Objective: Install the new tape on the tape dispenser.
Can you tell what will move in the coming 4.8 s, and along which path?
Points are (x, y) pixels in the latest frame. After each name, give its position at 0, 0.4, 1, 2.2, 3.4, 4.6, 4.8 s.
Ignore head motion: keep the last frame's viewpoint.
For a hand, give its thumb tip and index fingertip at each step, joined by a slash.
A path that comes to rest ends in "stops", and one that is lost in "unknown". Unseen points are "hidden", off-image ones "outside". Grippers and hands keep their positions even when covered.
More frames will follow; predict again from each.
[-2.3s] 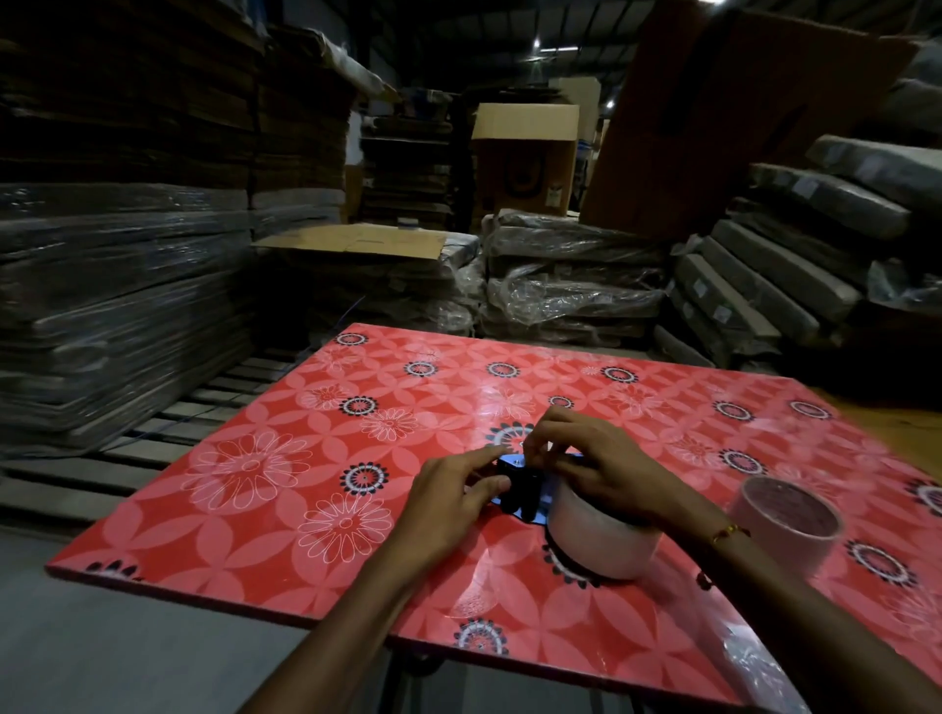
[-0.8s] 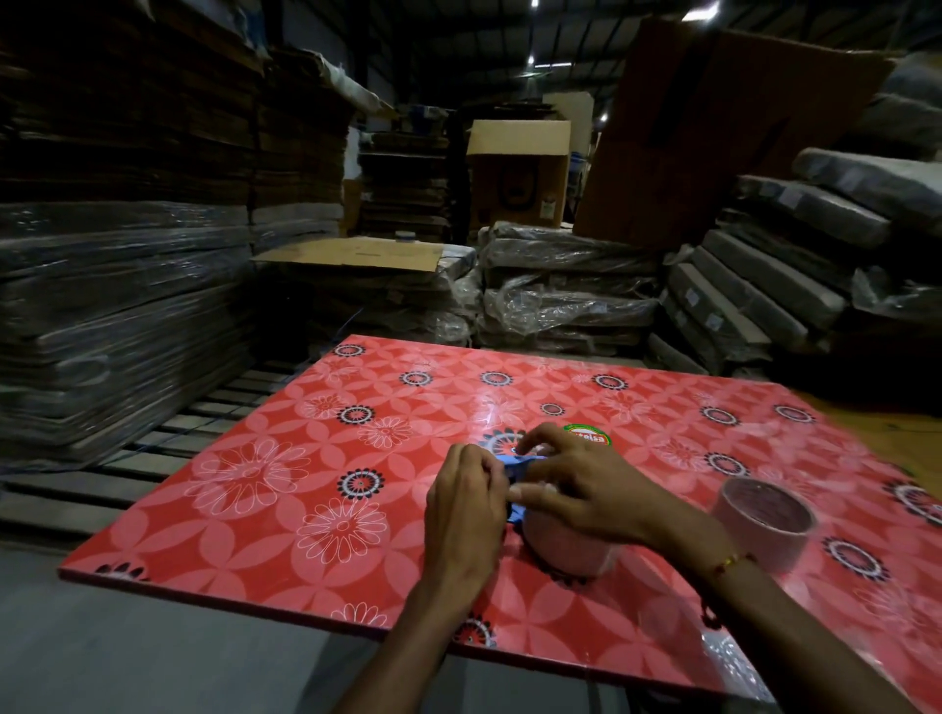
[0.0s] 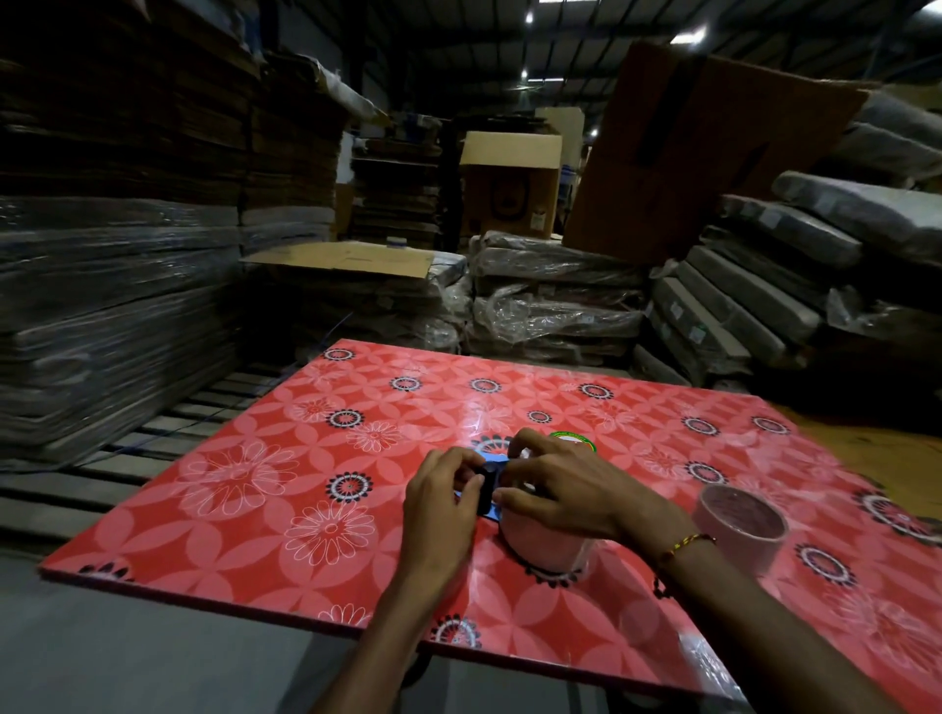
left hand: (475, 478)/(486, 467) (473, 473)/(481, 478) (475, 466)/(473, 476) (473, 466)/(476, 471) (470, 467)/(474, 467) (484, 453)/(488, 452) (484, 456)/(490, 460)

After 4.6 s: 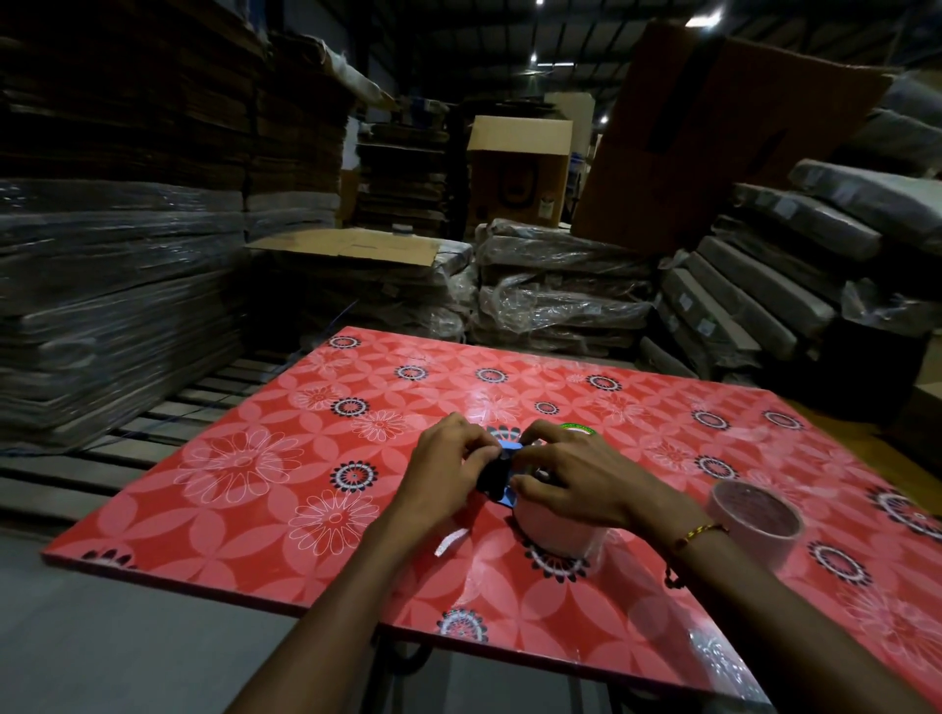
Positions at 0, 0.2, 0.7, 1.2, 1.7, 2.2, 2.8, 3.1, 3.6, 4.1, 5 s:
blue tape dispenser with clear tape roll: (533, 493) (533, 494) (535, 491) (515, 488) (510, 486) stops
left hand: (491, 445)/(496, 444) (491, 448)/(497, 452) (492, 443)/(488, 446) (468, 445)/(468, 447) (464, 451)/(470, 454) (464, 444)/(461, 451) (453, 450)/(461, 448) (461, 450)/(464, 452) (463, 446)/(463, 451) (461, 462)/(465, 459) (451, 460)/(451, 466)
right hand: (513, 480)/(513, 477) (515, 480)/(514, 477) (511, 492)/(502, 480) (479, 482)/(484, 457) (479, 482)/(484, 455) (482, 483)/(479, 468) (479, 474)/(487, 461) (481, 474)/(485, 460) (478, 475)/(487, 462) (482, 476)/(484, 463) (483, 473)/(483, 415)

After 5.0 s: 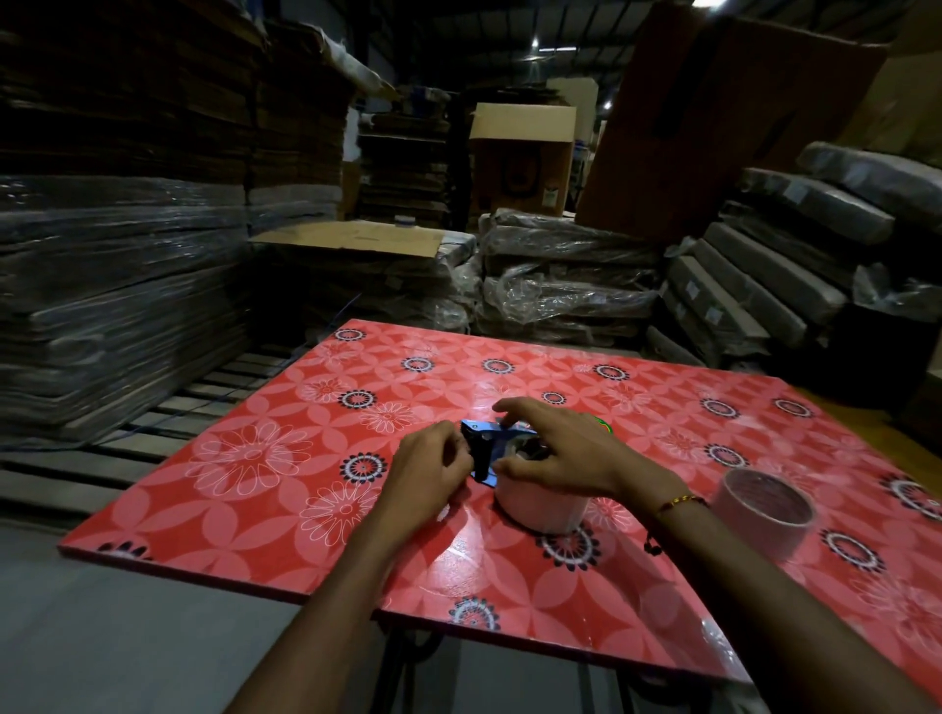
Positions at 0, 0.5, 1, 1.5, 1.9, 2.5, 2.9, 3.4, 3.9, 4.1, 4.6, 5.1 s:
right hand: (493, 464)/(492, 406) (504, 455)/(489, 426) (486, 463)/(498, 462) (495, 452)/(492, 453) (480, 453)/(475, 463) (455, 478)/(491, 476) (462, 476)/(504, 477) (464, 475)/(503, 482) (515, 438)/(503, 428) (515, 434)/(505, 441) (482, 433)/(514, 464) (500, 434)/(499, 439)

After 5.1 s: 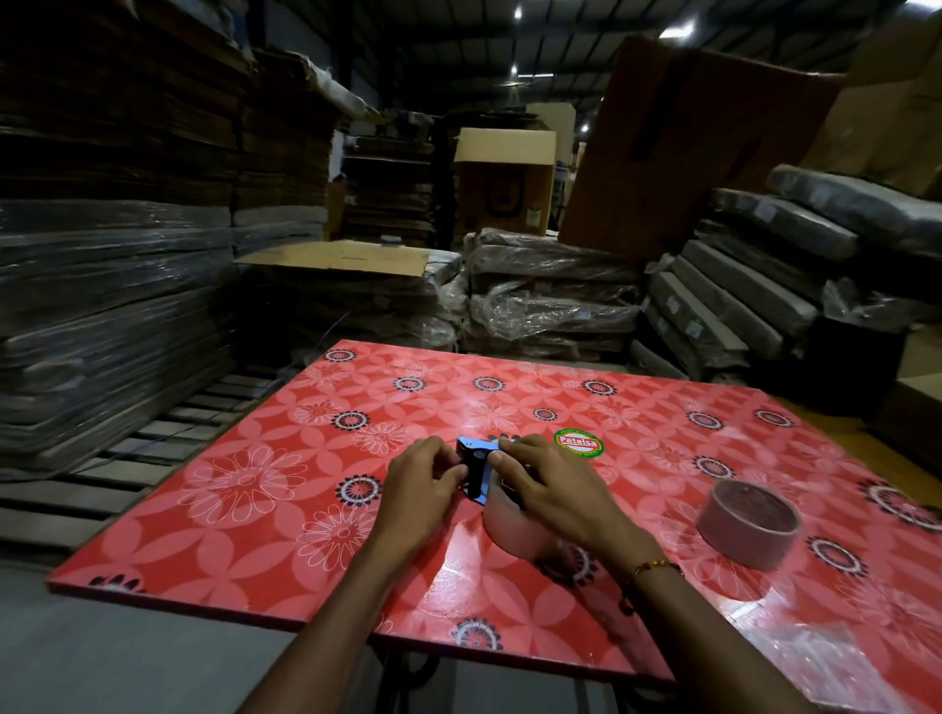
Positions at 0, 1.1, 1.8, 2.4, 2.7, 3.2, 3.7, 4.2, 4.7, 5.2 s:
blue tape dispenser with clear tape roll: (508, 493) (520, 499) (521, 498) (533, 514) (530, 513) (536, 511) (540, 513) stops
left hand: (463, 470)/(458, 470) (457, 484)/(460, 482) (453, 473)/(454, 482) (457, 478)/(461, 484) (454, 472)/(461, 482) (462, 461)/(468, 477) (464, 475)/(477, 478) (477, 495)/(472, 503) (476, 509)/(466, 508) (482, 516)/(480, 510)
right hand: (494, 452)/(493, 457) (517, 455)/(515, 475) (516, 463)/(500, 447) (526, 458)/(528, 473) (533, 460)/(524, 472) (544, 462)/(532, 470) (548, 463)/(529, 461) (523, 456)/(539, 482) (534, 461)/(534, 473) (512, 514)/(517, 505)

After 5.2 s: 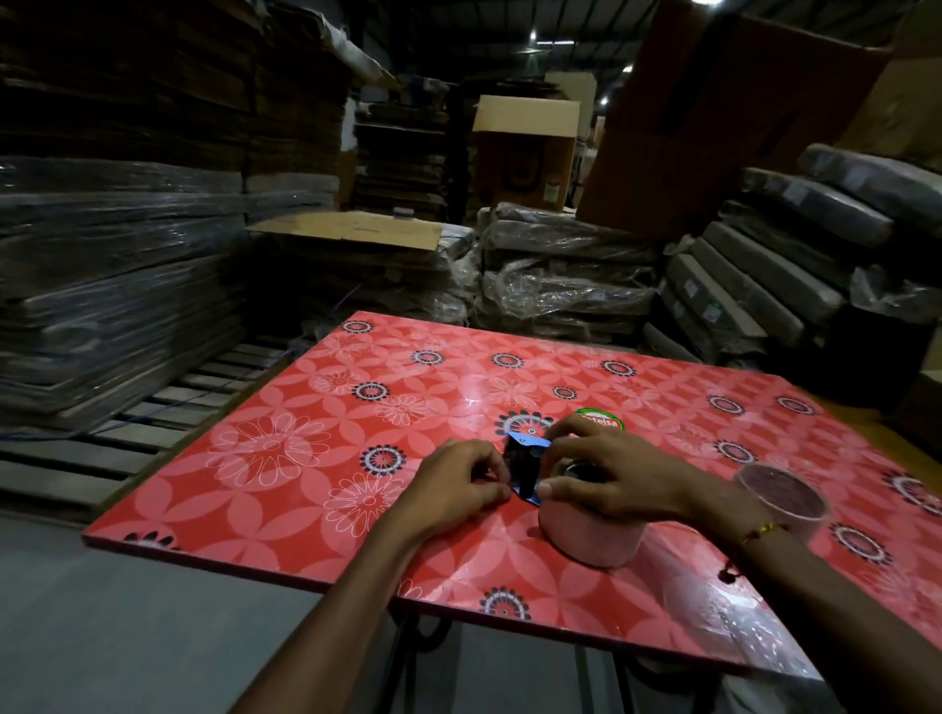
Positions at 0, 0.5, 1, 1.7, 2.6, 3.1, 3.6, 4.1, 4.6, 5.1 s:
blue tape dispenser with clear tape roll: (568, 496) (568, 497) (564, 488) (570, 489) (584, 496) (602, 504) (600, 490) (600, 493) (602, 495) (622, 516)
left hand: (507, 491)/(506, 485) (506, 471)/(494, 478) (499, 471)/(490, 478) (490, 477)/(485, 481) (511, 489)/(502, 480) (524, 473)/(516, 471) (519, 418)/(531, 438) (528, 405)/(526, 416) (541, 392)/(540, 402) (554, 411)/(556, 412)
right hand: (540, 489)/(543, 481) (543, 490)/(541, 474) (557, 485)/(548, 448) (572, 442)/(545, 444) (583, 458)/(566, 452) (597, 483)/(581, 482) (604, 500)/(582, 477) (606, 497)/(586, 484) (608, 497)/(587, 481) (613, 532)/(580, 472)

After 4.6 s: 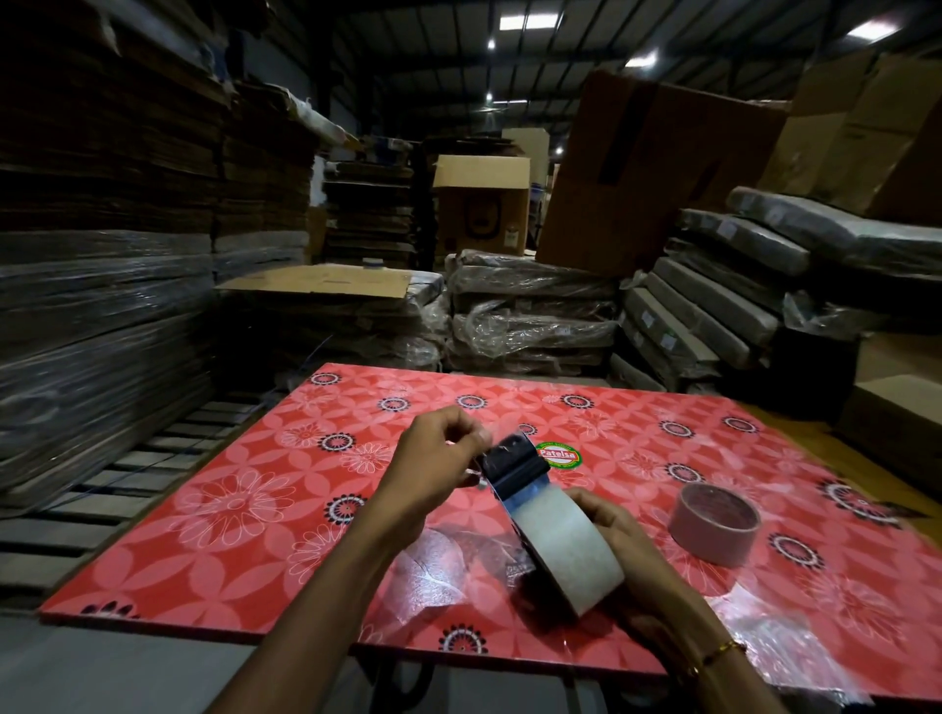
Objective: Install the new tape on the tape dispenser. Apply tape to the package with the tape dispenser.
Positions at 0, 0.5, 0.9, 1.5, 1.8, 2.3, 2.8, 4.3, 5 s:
blue tape dispenser with clear tape roll: (548, 524) (561, 542) (565, 545) (583, 527) (575, 496) (568, 408) (575, 355) (587, 414) (833, 633)
left hand: (486, 432)/(486, 442) (498, 449)/(497, 450) (520, 413)/(515, 446) (538, 428)/(530, 434) (530, 422)/(528, 421) (517, 388)/(514, 374) (533, 320)/(531, 324) (536, 387)/(545, 387) (753, 561)/(772, 582)
right hand: (554, 526)/(536, 512) (550, 556)/(525, 503) (548, 551)/(528, 500) (565, 536)/(542, 525) (583, 501)/(554, 472) (577, 425)/(554, 374) (573, 388)/(569, 342) (587, 428)/(593, 393) (852, 671)/(865, 632)

